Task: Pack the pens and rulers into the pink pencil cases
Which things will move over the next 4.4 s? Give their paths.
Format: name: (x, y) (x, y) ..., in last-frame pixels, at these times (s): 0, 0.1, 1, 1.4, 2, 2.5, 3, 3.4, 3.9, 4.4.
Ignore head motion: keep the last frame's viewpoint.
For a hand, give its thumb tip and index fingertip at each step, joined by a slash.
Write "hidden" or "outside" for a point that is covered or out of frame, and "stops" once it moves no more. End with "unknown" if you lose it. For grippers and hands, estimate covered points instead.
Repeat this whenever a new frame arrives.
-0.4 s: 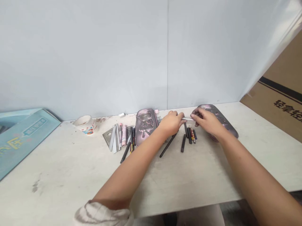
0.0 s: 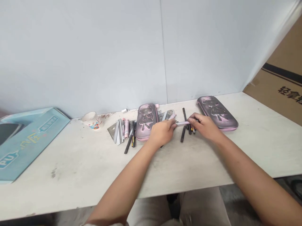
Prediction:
slim pink pen: (183, 123) (183, 122) (183, 118) (185, 118) (187, 120) (190, 117) (188, 121) (182, 121) (191, 120) (184, 119)
left hand: (175, 125)/(175, 125) (173, 126)/(174, 125) (173, 125)/(172, 122) (173, 124)/(172, 121) (174, 125)/(174, 122) (178, 126)/(178, 124) (178, 125)/(179, 128) (174, 124)/(175, 122) (181, 121)/(188, 113) (184, 120)/(176, 111)
right hand: (189, 120)/(190, 124) (189, 122)/(188, 121) (188, 120)/(187, 119) (189, 119)/(187, 116) (190, 119)/(189, 119) (200, 116)/(196, 115) (194, 117)/(194, 123) (194, 117)/(193, 122) (197, 113)/(194, 121) (192, 115)/(194, 118)

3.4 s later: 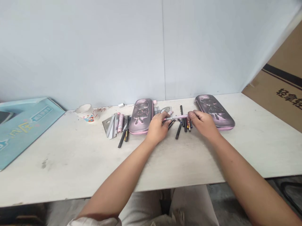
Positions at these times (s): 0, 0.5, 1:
slim pink pen: (177, 117) (187, 118) (180, 116)
left hand: (169, 121)/(170, 118) (177, 118)/(184, 111) (180, 118)/(173, 108)

